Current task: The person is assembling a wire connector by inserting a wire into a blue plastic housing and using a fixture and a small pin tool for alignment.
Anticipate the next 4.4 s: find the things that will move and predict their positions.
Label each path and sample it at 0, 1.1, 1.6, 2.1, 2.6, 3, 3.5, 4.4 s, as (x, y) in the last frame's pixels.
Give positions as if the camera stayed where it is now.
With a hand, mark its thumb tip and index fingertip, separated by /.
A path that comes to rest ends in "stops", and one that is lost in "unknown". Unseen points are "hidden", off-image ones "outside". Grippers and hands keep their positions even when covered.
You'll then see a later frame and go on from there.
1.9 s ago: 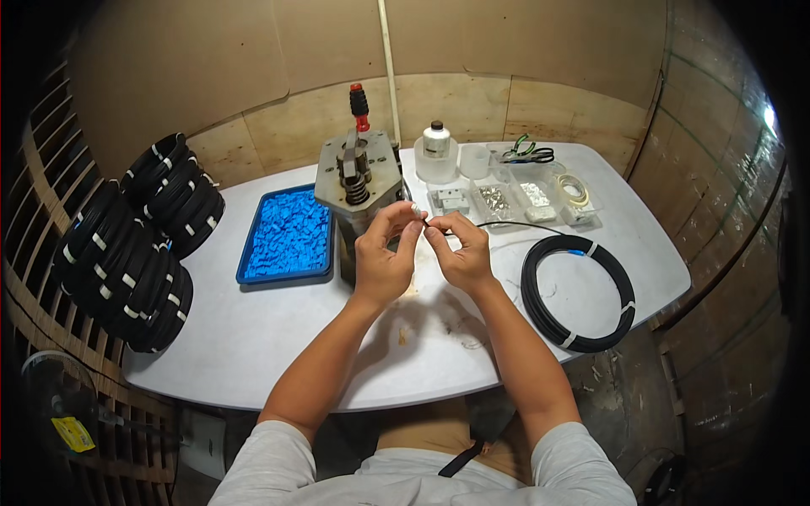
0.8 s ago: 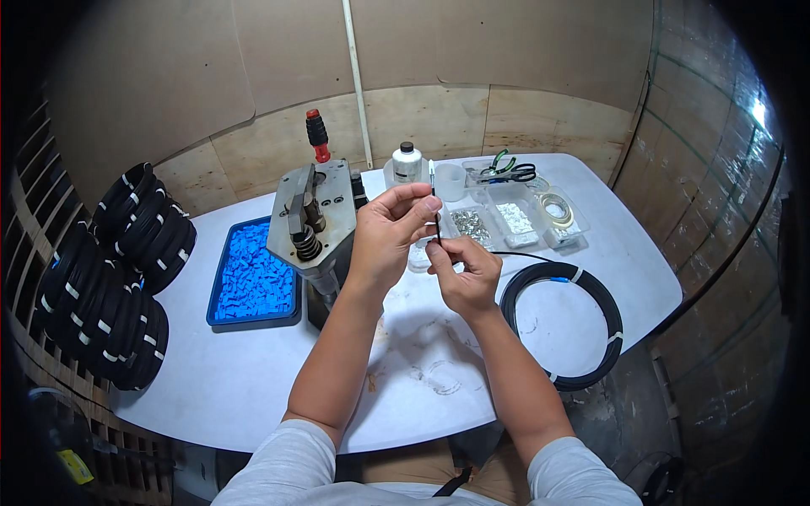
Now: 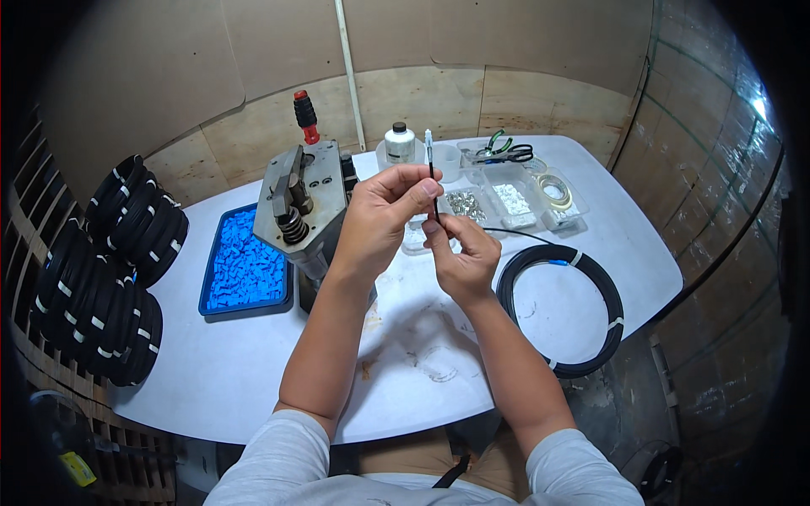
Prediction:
left hand: (430, 187)/(436, 178) (428, 185)/(431, 181) (429, 187)/(433, 180) (431, 188)/(436, 180) (443, 197)/(442, 186) (437, 185)/(440, 180) stops
right hand: (429, 225)/(432, 220) (427, 222)/(434, 222) (428, 223)/(434, 224) (429, 221)/(435, 221) (433, 219)/(440, 217) (435, 228)/(437, 228) (434, 230)/(441, 237) (435, 226)/(438, 227)

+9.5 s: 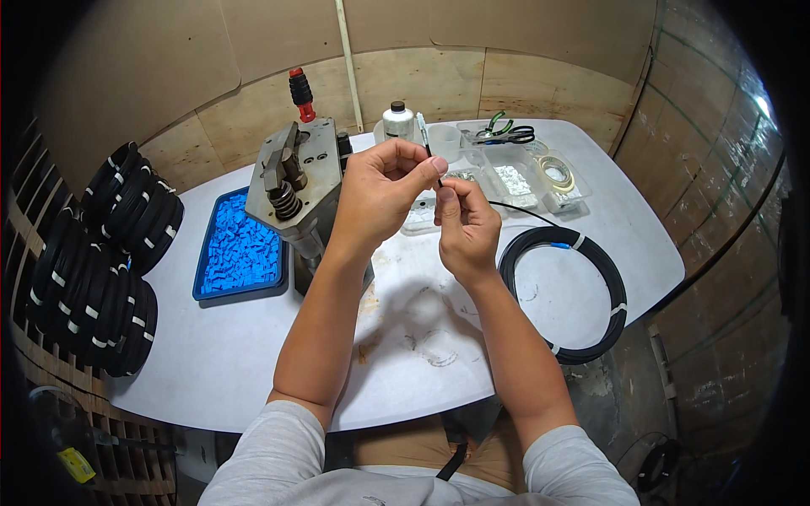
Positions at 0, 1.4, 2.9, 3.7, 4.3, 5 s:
left hand: (443, 161)/(433, 165) (439, 159)/(438, 154) (432, 170)/(439, 182) (422, 154)/(431, 170) (420, 152)/(434, 168) (436, 164)/(443, 176)
right hand: (441, 192)/(437, 190) (440, 190)/(438, 187) (441, 189)/(424, 200) (434, 194)/(422, 206) (432, 195)/(423, 205) (441, 190)/(429, 201)

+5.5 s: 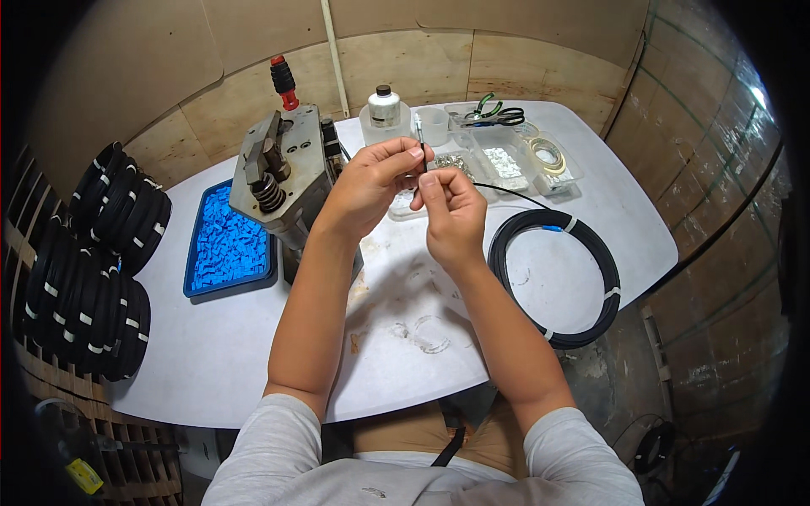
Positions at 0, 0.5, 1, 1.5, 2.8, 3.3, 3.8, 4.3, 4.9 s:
left hand: (417, 148)/(427, 158) (423, 149)/(434, 157) (427, 149)/(433, 162) (429, 147)/(434, 162) (430, 151)/(434, 163) (428, 149)/(436, 160) (433, 154)/(435, 159) (426, 150)/(430, 156) (425, 149)/(431, 155)
right hand: (424, 179)/(417, 189) (430, 179)/(424, 186) (425, 179)/(424, 179) (429, 178)/(426, 179) (429, 181)/(428, 182) (430, 180)/(427, 182) (426, 179)/(424, 176) stops

